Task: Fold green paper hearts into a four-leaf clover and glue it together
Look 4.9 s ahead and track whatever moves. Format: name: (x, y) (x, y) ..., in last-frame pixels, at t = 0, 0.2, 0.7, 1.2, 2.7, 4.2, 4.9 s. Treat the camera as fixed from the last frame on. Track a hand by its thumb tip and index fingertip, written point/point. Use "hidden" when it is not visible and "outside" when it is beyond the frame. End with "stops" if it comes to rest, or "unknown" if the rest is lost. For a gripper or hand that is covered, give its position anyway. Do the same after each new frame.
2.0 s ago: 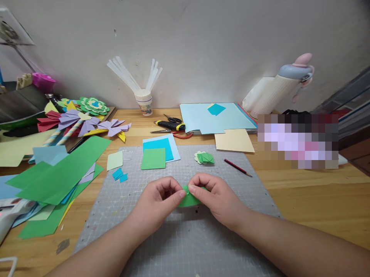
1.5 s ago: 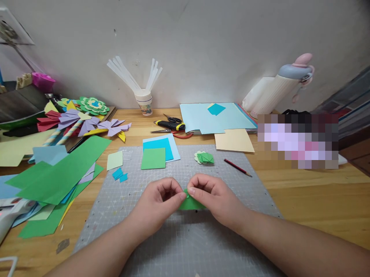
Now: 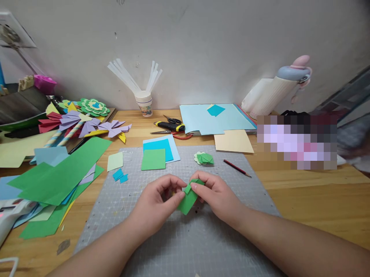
folded green origami paper: (189, 198) (190, 195) (184, 195) (184, 196) (184, 203) (185, 192) (192, 194)
left hand: (185, 192)/(185, 189) (185, 195)/(185, 192) (185, 188)/(180, 191) (184, 187)/(182, 194) (184, 190)/(181, 199) (184, 188)/(175, 197) (185, 194)/(181, 199)
right hand: (190, 184)/(194, 192) (189, 183)/(194, 193) (187, 191)/(192, 199) (188, 191)/(191, 201) (189, 191)/(194, 200) (185, 192)/(187, 197) (184, 196)/(193, 203)

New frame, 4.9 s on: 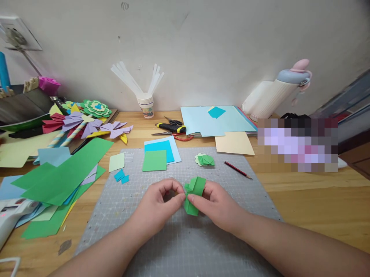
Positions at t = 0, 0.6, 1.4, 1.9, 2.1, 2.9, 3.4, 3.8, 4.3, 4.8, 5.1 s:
left hand: (186, 195)/(182, 200) (189, 191)/(187, 195) (190, 194)/(185, 197) (189, 194)/(189, 199) (189, 193)/(188, 200) (188, 195)/(183, 201) (189, 190)/(183, 200) (188, 196)/(183, 204) (185, 204)/(181, 209) (186, 204)/(183, 207) (185, 209)/(179, 210)
right hand: (186, 197)/(194, 204) (190, 188)/(201, 197) (189, 192)/(203, 199) (191, 192)/(204, 200) (190, 193)/(207, 200) (188, 197)/(200, 206) (187, 196)/(193, 206) (188, 200)/(195, 209) (190, 204)/(199, 208) (192, 205)/(202, 210) (191, 209)/(201, 215)

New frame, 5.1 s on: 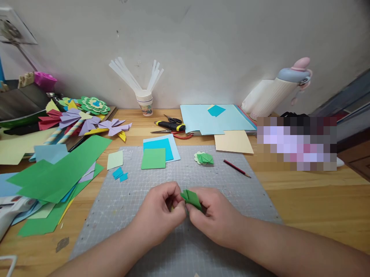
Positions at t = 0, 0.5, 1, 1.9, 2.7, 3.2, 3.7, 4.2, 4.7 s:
folded green origami paper: (191, 199) (194, 187) (193, 187) (193, 192) (194, 199) (195, 196) (196, 195) (195, 197) (195, 199)
left hand: (184, 207)/(178, 208) (185, 187)/(183, 196) (186, 190)/(182, 195) (189, 194)/(181, 203) (188, 200)/(180, 213) (189, 190)/(184, 194) (183, 185)/(185, 195) (187, 194)/(182, 199) (189, 198)/(182, 200)
right hand: (189, 207)/(199, 213) (186, 191)/(190, 200) (187, 192)/(190, 202) (185, 197)/(192, 209) (186, 194)/(192, 202) (186, 190)/(194, 200) (186, 191)/(189, 199) (188, 195)/(192, 202) (189, 197)/(195, 205)

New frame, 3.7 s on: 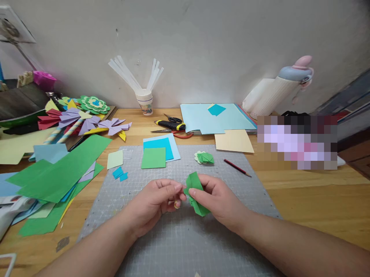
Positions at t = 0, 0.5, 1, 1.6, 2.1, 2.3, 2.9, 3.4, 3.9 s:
folded green origami paper: (197, 195) (196, 196) (196, 198) (196, 198) (195, 199) (195, 200) (195, 199) (193, 203) (194, 205)
left hand: (183, 185)/(185, 194) (188, 193)/(182, 199) (189, 197)/(182, 200) (188, 194)/(182, 199) (189, 197)/(182, 202) (189, 198)/(181, 202) (189, 194)/(182, 199) (188, 195)/(182, 202) (188, 195)/(181, 203)
right hand: (187, 190)/(190, 199) (188, 194)/(192, 201) (189, 196)/(195, 204) (189, 195)/(196, 204) (188, 196)/(195, 206) (187, 198)/(195, 206) (186, 193)/(190, 203) (185, 198)/(192, 206) (186, 197)/(197, 205)

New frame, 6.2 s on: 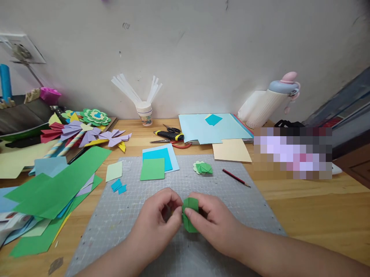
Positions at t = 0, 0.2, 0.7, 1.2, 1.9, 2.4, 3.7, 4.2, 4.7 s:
folded green origami paper: (190, 214) (191, 208) (191, 210) (192, 211) (191, 212) (194, 213) (194, 220) (192, 225) (193, 220)
left hand: (181, 211)/(180, 215) (183, 198)/(181, 207) (188, 201)/(182, 206) (187, 202)/(182, 207) (188, 202)/(181, 211) (187, 203)/(181, 215) (188, 209)/(179, 222) (186, 212)/(174, 225) (187, 206)/(179, 217)
right hand: (187, 211)/(197, 220) (185, 201)/(188, 210) (184, 203)/(189, 214) (185, 203)/(189, 215) (184, 205)/(189, 217) (185, 205)/(189, 216) (185, 213)/(190, 225) (184, 213)/(190, 225) (185, 209)/(192, 221)

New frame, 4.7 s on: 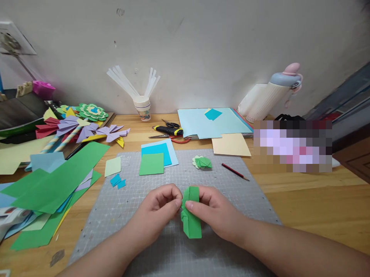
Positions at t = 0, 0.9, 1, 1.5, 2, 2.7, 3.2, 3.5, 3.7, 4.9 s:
left hand: (186, 199)/(177, 210) (185, 200)/(181, 205) (184, 198)/(181, 204) (183, 202)/(181, 209) (178, 212)/(176, 217) (180, 212)/(176, 217) (184, 193)/(183, 196) (185, 196)/(181, 201) (185, 195)/(179, 201) (185, 200)/(177, 206)
right hand: (184, 202)/(191, 213) (185, 199)/(195, 211) (186, 198)/(196, 209) (188, 203)/(197, 211) (190, 212)/(196, 219) (188, 213)/(194, 221) (184, 196)/(191, 208) (183, 198)/(190, 207) (184, 197)/(188, 206) (182, 203)/(188, 212)

